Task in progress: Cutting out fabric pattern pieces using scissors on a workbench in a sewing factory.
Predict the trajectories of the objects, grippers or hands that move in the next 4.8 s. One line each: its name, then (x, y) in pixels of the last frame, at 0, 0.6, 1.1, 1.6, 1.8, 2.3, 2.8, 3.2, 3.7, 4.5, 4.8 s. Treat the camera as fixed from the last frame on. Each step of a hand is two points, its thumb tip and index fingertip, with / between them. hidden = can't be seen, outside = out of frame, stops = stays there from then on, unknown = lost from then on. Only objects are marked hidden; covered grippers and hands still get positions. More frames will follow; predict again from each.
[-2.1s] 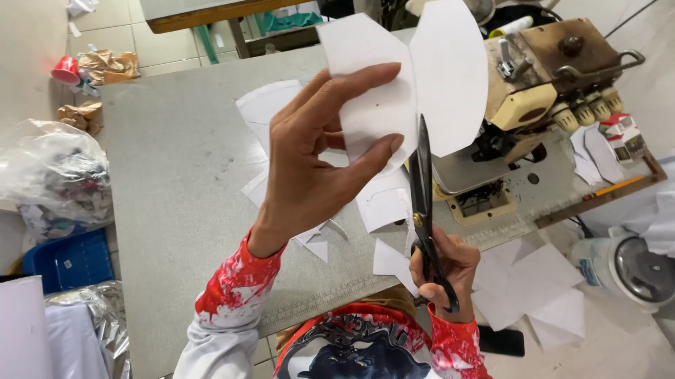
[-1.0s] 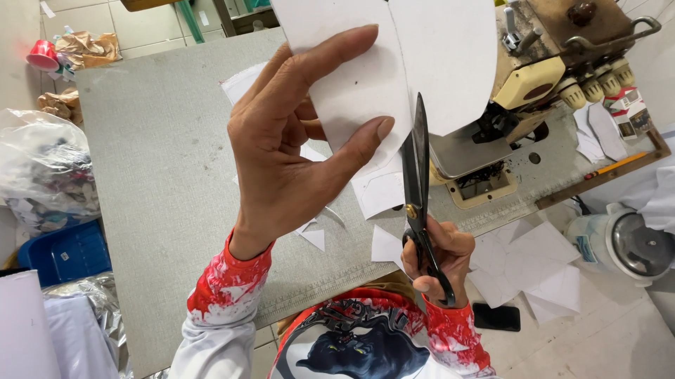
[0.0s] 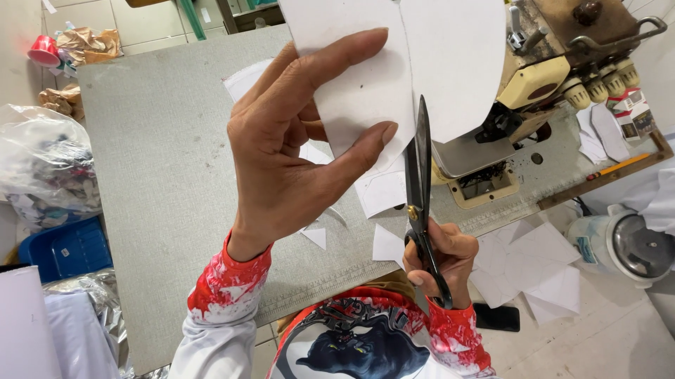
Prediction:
white fabric pattern piece with a dot: (359, 79) (361, 83) (360, 86) (362, 84) (366, 90) (339, 74) (331, 70) (359, 83) (357, 82) (371, 91) (367, 91)
curved white fabric pattern piece: (456, 61) (457, 62) (458, 63) (460, 58) (465, 61) (441, 39) (432, 30) (457, 43) (460, 44) (474, 53) (469, 54)
left hand: (396, 122)/(368, 45) (393, 122)/(373, 51) (393, 124)/(373, 54) (395, 125)/(373, 52) (397, 131)/(380, 60) (376, 104)/(348, 45) (369, 99)/(320, 20) (393, 115)/(361, 39) (395, 115)/(356, 36) (405, 128)/(375, 49) (399, 127)/(371, 52)
right hand: (410, 275)/(428, 215) (406, 270)/(427, 219) (401, 268)/(424, 219) (397, 265)/(421, 219) (404, 263)/(428, 216) (402, 273)/(418, 222) (403, 275)/(417, 220) (407, 278)/(422, 220) (408, 281)/(423, 216) (400, 269)/(425, 212) (396, 266)/(417, 212)

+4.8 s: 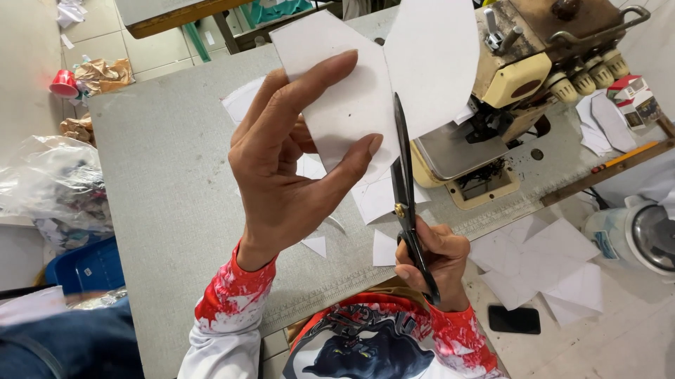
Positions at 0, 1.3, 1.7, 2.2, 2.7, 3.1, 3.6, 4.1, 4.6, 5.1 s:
black tailor's scissors: (403, 210) (405, 211) (405, 209) (407, 207) (408, 206) (408, 204) (410, 205) (405, 201) (392, 183) (406, 185)
white fabric pattern piece with a dot: (341, 101) (346, 108) (344, 107) (351, 111) (352, 112) (352, 115) (356, 120) (346, 115) (184, 101) (296, 160)
curved white fabric pattern piece: (432, 59) (440, 62) (440, 60) (449, 60) (449, 55) (455, 63) (459, 60) (448, 51) (344, 193) (344, 193)
left hand: (376, 133)/(339, 65) (379, 140)/(345, 74) (380, 140)/(343, 72) (383, 143)/(354, 77) (382, 143)/(356, 77) (383, 147)/(356, 82) (384, 150)/(360, 86) (379, 148)/(349, 82) (249, 113)/(173, 94) (306, 164)/(319, 167)
right hand: (396, 268)/(413, 214) (393, 266)/(416, 217) (398, 271)/(417, 215) (395, 267)/(419, 215) (400, 270)/(423, 215) (392, 265)/(419, 214) (400, 269)/(422, 212) (395, 265)/(417, 207) (390, 249)/(411, 197) (406, 234)/(415, 201)

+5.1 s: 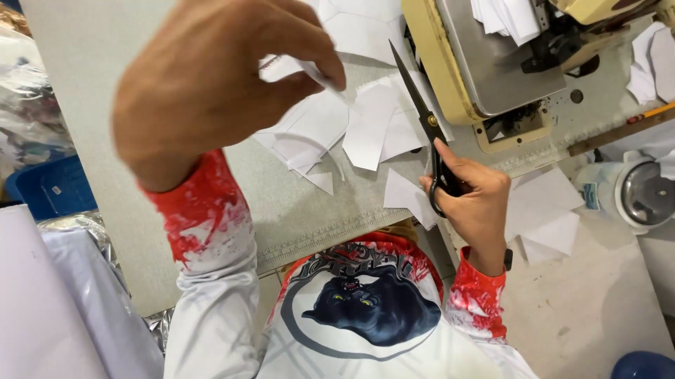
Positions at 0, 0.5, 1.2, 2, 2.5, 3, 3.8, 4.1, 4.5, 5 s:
black tailor's scissors: (430, 121) (410, 118) stops
white fabric pattern piece with a dot: (311, 72) (333, 9) outside outside outside outside (538, 5) (499, 15) outside outside
curved white fabric pattern piece: (369, 128) (369, 128) (354, 124) outside outside outside (546, 4) (507, 13) outside outside
left hand: (324, 80)/(343, 86) (320, 32)/(322, 19) outside outside outside outside outside outside outside outside
right hand: (421, 178)/(438, 141) (406, 171)/(414, 138) (364, 152)/(359, 145) (505, 41)/(510, 56) (508, 36)/(538, 3) (530, 47)/(563, 17) (532, 68)/(570, 36) (498, 70)/(530, 46) (543, 37)/(563, 14) (483, 50)/(522, 23)

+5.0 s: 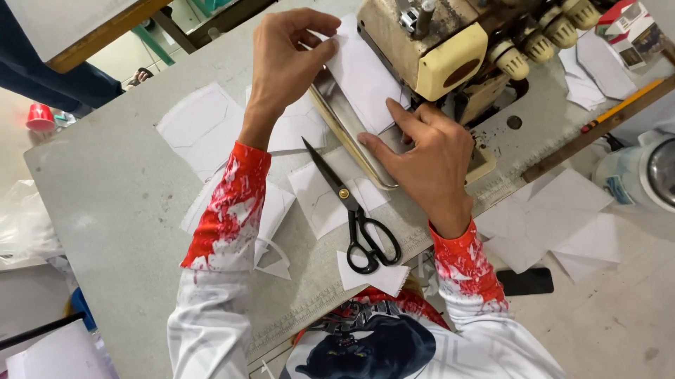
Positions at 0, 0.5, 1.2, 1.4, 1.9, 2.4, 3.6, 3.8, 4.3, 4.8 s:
black tailor's scissors: (344, 194) (344, 194) (344, 194) (344, 194) (342, 189) (350, 185) (354, 236) (350, 273) (351, 305) (326, 314)
white fabric pattern piece with a dot: (364, 79) (363, 72) (336, 126) (336, 126) (336, 126) (336, 126) hidden hidden hidden hidden
small white fabric scraps: (274, 263) (274, 263) (274, 263) (274, 263) (274, 263) (227, 268) outside hidden hidden hidden
large white fabric with traced outlines: (264, 211) (264, 211) (264, 211) (264, 211) (264, 211) (264, 211) (251, 212) (251, 227) (248, 254) (242, 258)
left hand: (330, 44)/(340, 26) (353, 31)/(354, 19) (313, 53)/(286, 14) (192, 192)/(183, 172) (199, 290)/(188, 286) (245, 277)/(240, 290) (230, 259)/(222, 244) (230, 275)/(232, 268) (237, 284)/(188, 277) (224, 296)/(192, 283)
right hand: (362, 137)/(392, 103) (394, 109)/(396, 98) (392, 126)/(392, 111) (416, 222)/(407, 217) (353, 262)/(355, 232) (363, 252)/(355, 211) (363, 305)/(358, 246) (364, 339)/(355, 279) (365, 361)/(358, 305) (339, 364)/(326, 314)

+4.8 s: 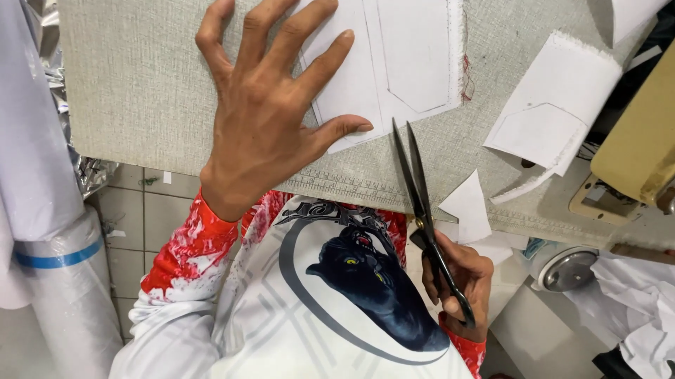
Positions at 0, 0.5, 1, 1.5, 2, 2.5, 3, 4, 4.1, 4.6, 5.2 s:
black tailor's scissors: (423, 222) (445, 228) (430, 226) (424, 227) (419, 218) (420, 218) (420, 215) (420, 213) (420, 214) (421, 213) (419, 208)
left hand: (391, 122)/(344, 39) (390, 118)/(348, 39) (390, 140)/(363, 38) (391, 143)/(366, 41) (392, 143)/(368, 48) (376, 130)/(366, 41) (374, 133)/(367, 40) (381, 130)/(365, 40) (384, 129)/(364, 39) (386, 127)/(363, 39) (390, 116)/(363, 37)
right hand: (447, 306)/(438, 233) (472, 303)/(463, 239) (458, 303)/(449, 239) (456, 305)/(443, 241) (437, 291)/(437, 229) (427, 286)/(439, 232) stops

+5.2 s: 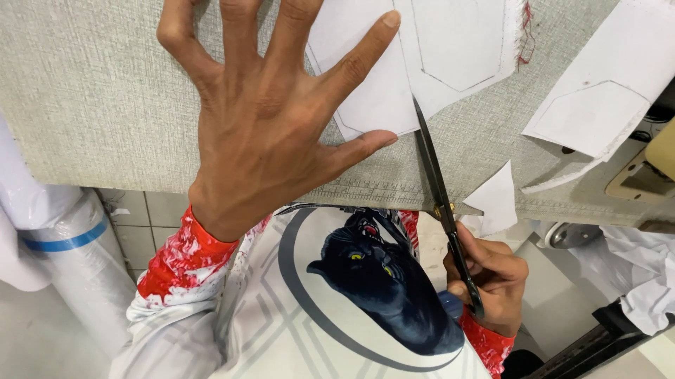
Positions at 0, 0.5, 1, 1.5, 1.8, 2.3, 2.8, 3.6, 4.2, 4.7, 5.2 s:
black tailor's scissors: (444, 210) (442, 203) (439, 202) (437, 194) (438, 193) (435, 186) (434, 179) (430, 177) (427, 169) stops
large white fabric with traced outlines: (417, 53) (417, 47) (419, 45) (420, 39) (422, 38) (421, 41) (427, 39) (427, 31) (425, 28) (431, 28) (438, 33)
left hand: (419, 117)/(386, 14) (420, 119)/(387, 17) (422, 116)/(389, 17) (426, 120)/(390, 18) (423, 127)/outside (429, 123)/outside (432, 125)/outside (422, 133)/outside (416, 132)/outside (417, 137)/outside (423, 136)/outside
right hand: (449, 288)/(467, 228) (450, 284)/(462, 218) (447, 283)/(461, 218) (441, 277)/(459, 211) (444, 277)/(460, 210) (438, 272)/(457, 205) (438, 267)/(456, 198) (439, 268)/(453, 196) (433, 259)/(449, 188) stops

